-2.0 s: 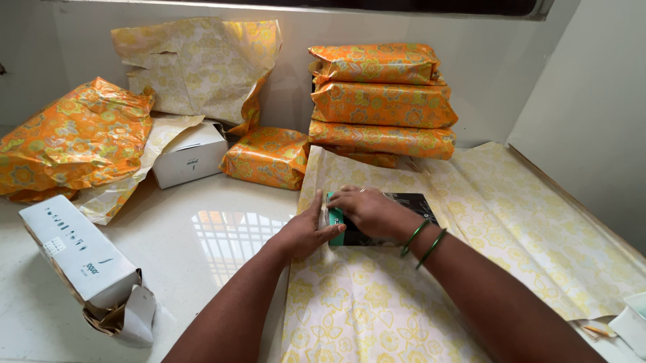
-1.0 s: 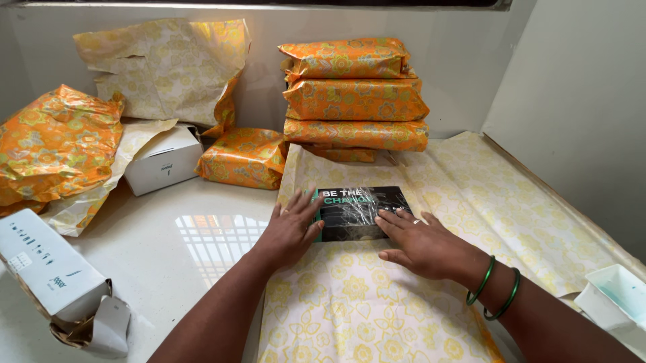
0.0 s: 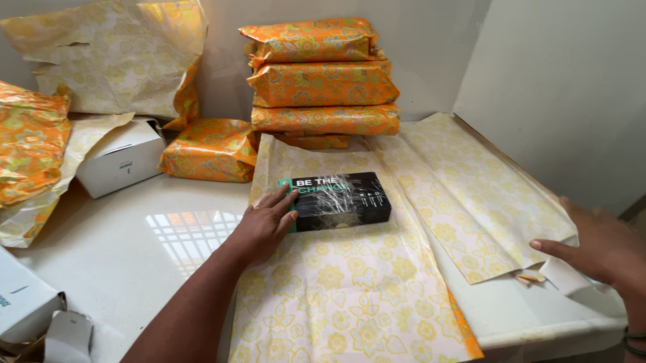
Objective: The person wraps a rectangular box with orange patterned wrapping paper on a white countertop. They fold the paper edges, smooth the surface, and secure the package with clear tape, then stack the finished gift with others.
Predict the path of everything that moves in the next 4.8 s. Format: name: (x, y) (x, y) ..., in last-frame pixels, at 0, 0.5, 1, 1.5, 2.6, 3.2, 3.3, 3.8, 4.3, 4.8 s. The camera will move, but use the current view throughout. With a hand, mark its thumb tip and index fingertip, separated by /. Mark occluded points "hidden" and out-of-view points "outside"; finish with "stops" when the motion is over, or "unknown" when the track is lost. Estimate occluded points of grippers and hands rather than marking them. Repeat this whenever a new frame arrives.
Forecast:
black and green box: (336, 201) (333, 201) (336, 200) (336, 200) (339, 195) (328, 200) (329, 200) (323, 214) (328, 221) (334, 219)
small white square cup: (567, 276) (553, 213) (425, 188) (413, 181) (433, 176) stops
left hand: (294, 214)/(294, 189) (292, 214)/(292, 190) (294, 214)/(294, 190) (295, 215)/(294, 190) (304, 223)/(299, 189) (352, 355)/(377, 307) (351, 349)/(381, 310) (357, 350)/(364, 343) (328, 227)/(323, 194) (320, 233)/(308, 194)
right hand: (528, 243)/(563, 201) (512, 219)/(536, 185) (399, 160)/(426, 167) (417, 196)/(414, 165) (331, 250)/(311, 211) (347, 216)/(340, 189) (347, 217)/(342, 187) (343, 239)/(334, 207) (325, 223)/(317, 190) (345, 210)/(345, 203)

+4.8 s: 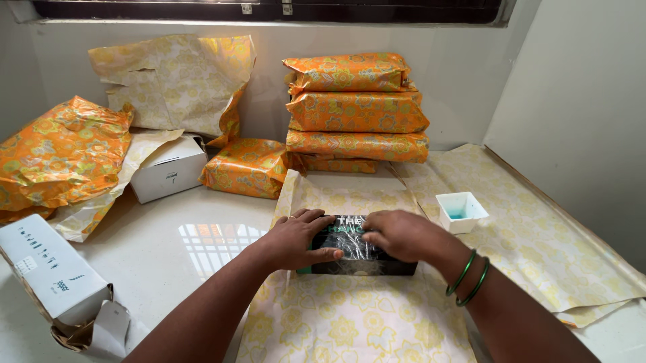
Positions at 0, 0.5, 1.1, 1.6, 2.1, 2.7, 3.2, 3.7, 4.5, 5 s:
black and green box: (355, 245) (356, 244) (356, 244) (341, 252) (341, 252) (341, 252) (337, 255) (332, 253) (333, 257) (326, 254)
orange floral wrapping paper sheet: (355, 297) (347, 286) (349, 288) (346, 303) (349, 298) (344, 300) (341, 302) (341, 298) (338, 297) (336, 294)
left hand: (340, 258)/(331, 218) (338, 248)/(325, 221) (341, 246)/(325, 221) (296, 215)/(307, 203) (243, 205)/(255, 197) (320, 237)/(328, 217) (321, 231)/(325, 226) (315, 233)/(320, 230) (301, 250)/(307, 254) (271, 212)/(262, 211)
right hand: (367, 236)/(366, 229) (349, 192)/(348, 182) (362, 182)/(365, 178) (373, 236)/(364, 231) (413, 222)/(409, 220) (420, 233)/(413, 231) (350, 273)/(348, 226) (347, 264)/(351, 218) (361, 273)/(357, 235) (368, 284)/(360, 231)

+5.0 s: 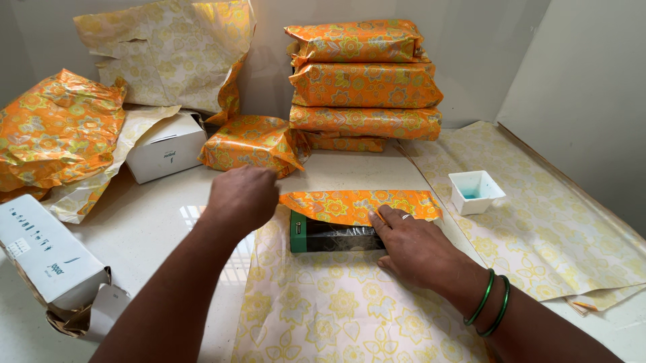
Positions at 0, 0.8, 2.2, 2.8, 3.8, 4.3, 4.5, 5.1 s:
black and green box: (341, 236) (345, 239) (344, 237) (351, 237) (345, 238) (348, 240) (358, 236) (338, 238)
left hand: (282, 192)/(273, 191) (318, 265)/(295, 194) (311, 235)/(303, 188) (332, 262)/(331, 201) (335, 281)/(335, 225) (333, 267)/(327, 235) (351, 289)/(342, 255) outside/(374, 350)
right hand: (383, 267)/(375, 213) (381, 269)/(377, 215) (383, 270)/(377, 213) (382, 271)/(377, 213) (363, 282)/(356, 220) (374, 280)/(372, 216) (375, 279)/(373, 217) (369, 281)/(357, 223)

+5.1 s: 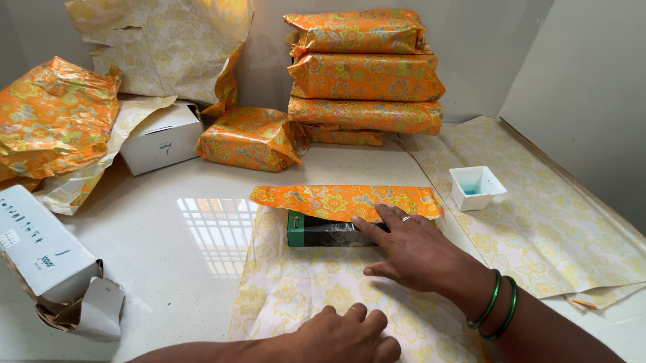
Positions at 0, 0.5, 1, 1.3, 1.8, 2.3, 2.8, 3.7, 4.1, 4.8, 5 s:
orange floral wrapping paper sheet: (348, 270) (346, 269) (389, 200) (362, 180) (353, 193) (340, 186) (337, 187) (344, 196) stops
left hand: (371, 360)/(371, 344) outside/(359, 357) (360, 160)/(359, 156) (334, 122)/(338, 122) (328, 146)/(333, 121) (280, 193)/(251, 176) (262, 192)/(252, 205) (336, 231)/(324, 191) (335, 230)/(324, 190) (336, 230)/(322, 188) (332, 219)/(322, 187)
right hand: (367, 275)/(355, 217) (367, 271)/(356, 218) (424, 194)/(397, 189) (435, 161)/(404, 169) (402, 185)/(392, 187) (401, 181)/(392, 181) (403, 179)/(394, 181) (402, 183)/(412, 161) (406, 190)/(425, 153) (340, 239)/(351, 191) (359, 216)/(368, 183)

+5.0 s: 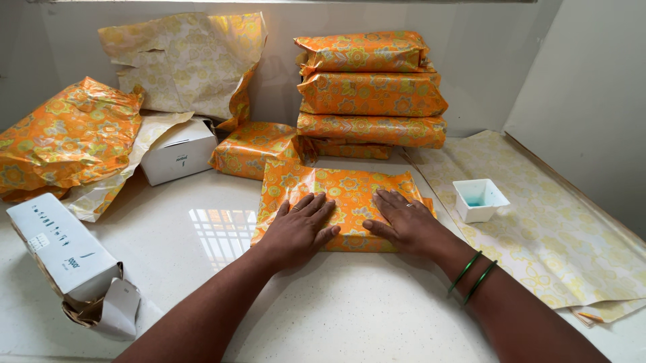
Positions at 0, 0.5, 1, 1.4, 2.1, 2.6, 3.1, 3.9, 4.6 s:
orange floral wrapping paper sheet: (347, 209) (350, 216) (353, 210) (357, 210) (351, 203) (353, 197) (347, 222) (340, 224) (342, 220)
left hand: (339, 230)/(330, 200) (333, 243)/(319, 191) (333, 245)/(325, 168) (331, 238)/(325, 178) (279, 201)/(270, 159) (274, 189)/(269, 178) (262, 204)/(265, 200) (248, 215)/(254, 211) (255, 188)/(258, 196)
right hand: (365, 228)/(376, 196) (373, 238)/(382, 194) (380, 242)/(384, 172) (382, 239)/(384, 182) (396, 227)/(400, 186) (409, 211)/(402, 194) (385, 268)/(390, 236) (377, 257)/(389, 237) (380, 253)/(384, 230)

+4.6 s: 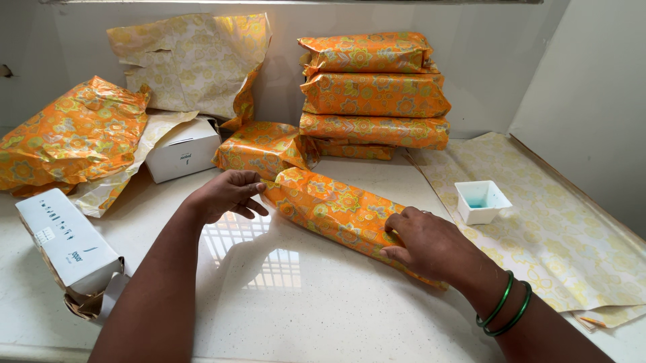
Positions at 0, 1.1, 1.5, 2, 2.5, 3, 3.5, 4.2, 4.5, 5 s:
orange floral wrapping paper sheet: (346, 220) (354, 222) (355, 222) (359, 223) (369, 225) (377, 235) (380, 230) (378, 222) (375, 222) (373, 220)
left hand: (260, 186)/(263, 194) (324, 218)/(322, 202) (328, 211)/(326, 207) (345, 220)/(341, 210) (353, 240)/(349, 227) (341, 244)/(360, 218) (352, 279)/(363, 225) (337, 262)/(364, 216) (331, 271)/(363, 216) (337, 279)/(364, 217)
right hand: (385, 253)/(389, 230) (382, 248)/(395, 238) (378, 237)/(391, 222) (381, 232)/(396, 227) (388, 236)/(413, 195) (371, 239)/(404, 201) (372, 235)/(401, 201) (429, 269)/(403, 217) (413, 270)/(395, 214) (403, 265)/(393, 211)

